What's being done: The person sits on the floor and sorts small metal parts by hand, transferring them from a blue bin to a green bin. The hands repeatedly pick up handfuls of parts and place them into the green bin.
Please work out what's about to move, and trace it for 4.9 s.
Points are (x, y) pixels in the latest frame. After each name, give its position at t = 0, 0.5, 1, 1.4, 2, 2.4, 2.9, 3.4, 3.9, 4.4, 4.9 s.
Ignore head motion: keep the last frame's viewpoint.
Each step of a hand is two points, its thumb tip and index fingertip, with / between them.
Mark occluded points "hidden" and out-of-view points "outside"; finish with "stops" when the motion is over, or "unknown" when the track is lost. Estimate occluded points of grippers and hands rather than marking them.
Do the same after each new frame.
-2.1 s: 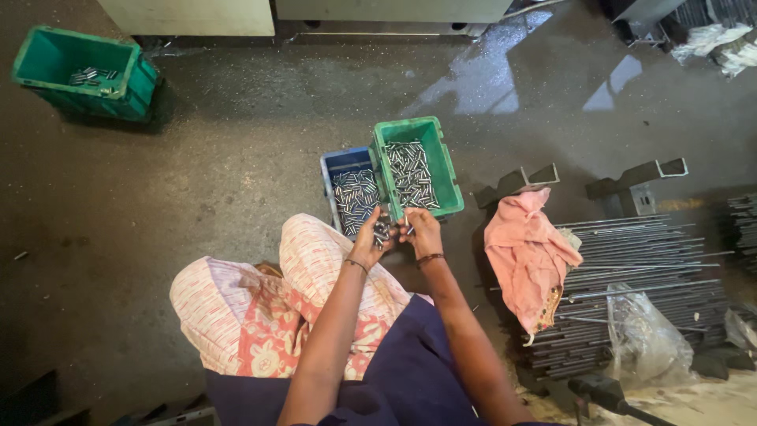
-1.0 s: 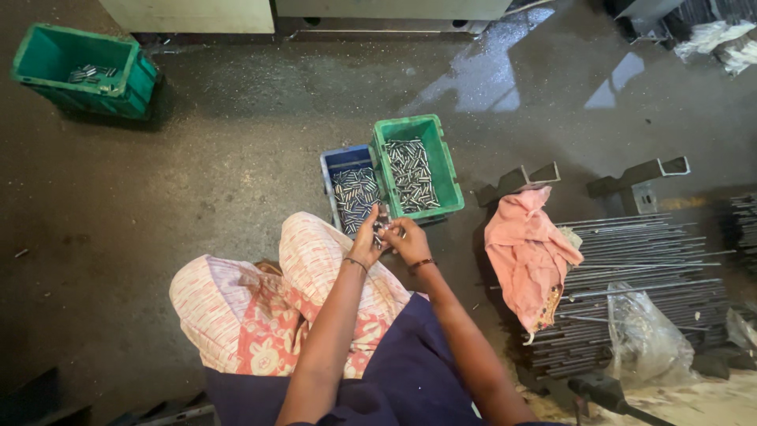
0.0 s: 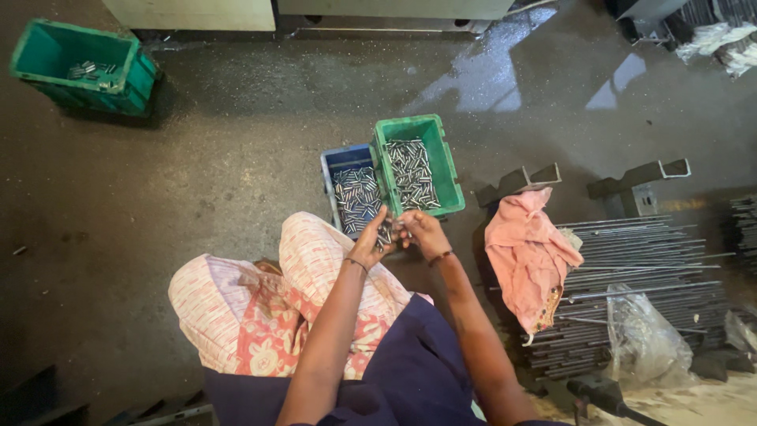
left hand: (384, 204)/(395, 219) (372, 201)/(384, 212) (382, 203)/(393, 219) (382, 204)/(394, 216) (385, 207)/(392, 219) (369, 198)/(382, 208) (364, 197)/(386, 209) (367, 197)/(387, 204) (372, 200)/(388, 210) (380, 203)/(392, 213) (369, 199)/(394, 206)
right hand: (406, 217)/(401, 219) (382, 238)/(385, 231) (406, 222)/(400, 218) (398, 221)/(395, 216) (393, 222)/(391, 221) (389, 227)/(388, 226) (385, 222)/(393, 217) (385, 227)/(396, 209) (396, 214)/(397, 206) (394, 217)/(392, 212) (388, 224)/(387, 230)

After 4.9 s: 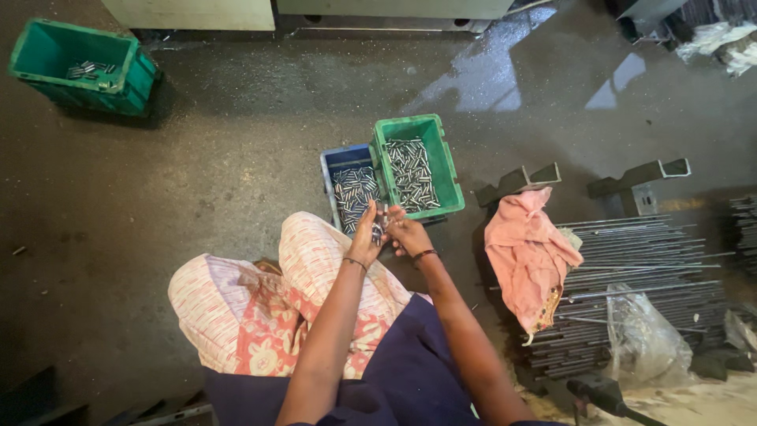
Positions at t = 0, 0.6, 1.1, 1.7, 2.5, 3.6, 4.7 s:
handful of small metal pins: (377, 232) (381, 231) (362, 222) (373, 225) stops
left hand: (370, 199)/(394, 206) (377, 199)/(397, 207) (341, 198)/(357, 203) (360, 196)/(390, 195) (361, 196)/(394, 195) (365, 197)/(387, 203) (368, 197)/(391, 204)
right hand: (388, 224)/(387, 229) (394, 216)/(390, 211) (387, 184)/(384, 180) (385, 212)/(380, 207) (382, 223)/(379, 212) (387, 208)/(382, 205) (386, 214)/(383, 205)

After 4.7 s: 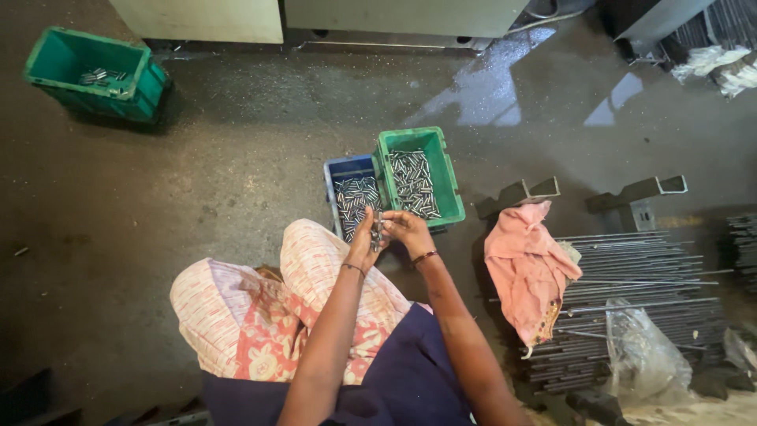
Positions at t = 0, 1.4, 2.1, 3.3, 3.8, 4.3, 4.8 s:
left hand: (369, 207)/(391, 214) (361, 203)/(379, 215) (372, 206)/(393, 216) (370, 206)/(389, 217) (364, 207)/(381, 218) (357, 204)/(370, 207) (361, 205)/(377, 218)
right hand: (386, 224)/(383, 216) (379, 234)/(381, 233) (389, 220)/(383, 220) (395, 222)/(387, 220) (393, 220)/(386, 219) (371, 235)/(369, 222) (386, 223)/(382, 216)

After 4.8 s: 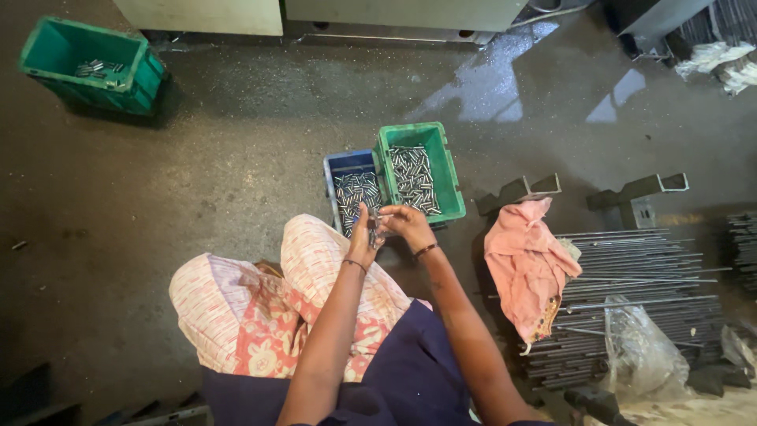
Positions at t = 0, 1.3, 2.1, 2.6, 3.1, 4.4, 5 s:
left hand: (361, 201)/(377, 213) (364, 199)/(395, 203) (366, 196)/(396, 206) (357, 199)/(386, 210) (360, 195)/(389, 207) (359, 200)/(383, 212) (370, 202)/(392, 214)

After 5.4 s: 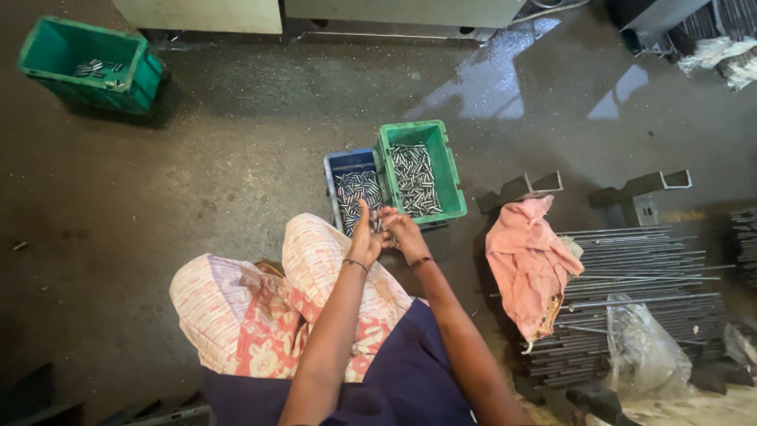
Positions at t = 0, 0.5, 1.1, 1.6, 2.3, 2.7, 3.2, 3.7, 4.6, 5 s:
handful of small metal pins: hidden hidden hidden hidden (407, 199) (407, 218) (417, 206) (433, 198) (373, 223) (385, 227)
left hand: (359, 199)/(389, 210) (365, 197)/(396, 208) (346, 200)/(366, 207) (355, 210)/(370, 216) (366, 219)/(378, 229) (366, 214)/(378, 223) (370, 210)/(382, 219) (364, 205)/(377, 213) (359, 200)/(368, 203) (377, 201)/(394, 206)
right hand: (388, 220)/(386, 221) (391, 223)/(386, 217) (389, 217)/(381, 218) (393, 186)/(398, 179) (387, 199)/(397, 181) (393, 232)/(395, 206) (412, 196)/(415, 190) (446, 176)/(437, 178) (381, 218)/(375, 219) (403, 209)/(399, 199)

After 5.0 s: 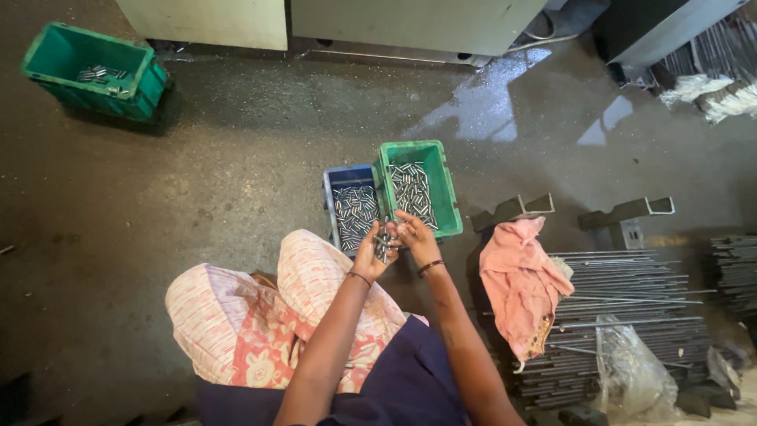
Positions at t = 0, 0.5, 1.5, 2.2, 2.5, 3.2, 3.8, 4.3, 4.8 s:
right hand: (400, 225)/(396, 215) (397, 233)/(396, 225) (392, 238)/(392, 230) (403, 231)/(397, 231) (384, 252)/(391, 243) (396, 235)/(392, 230) (376, 253)/(381, 241) (396, 236)/(392, 232) (393, 234)/(391, 231)

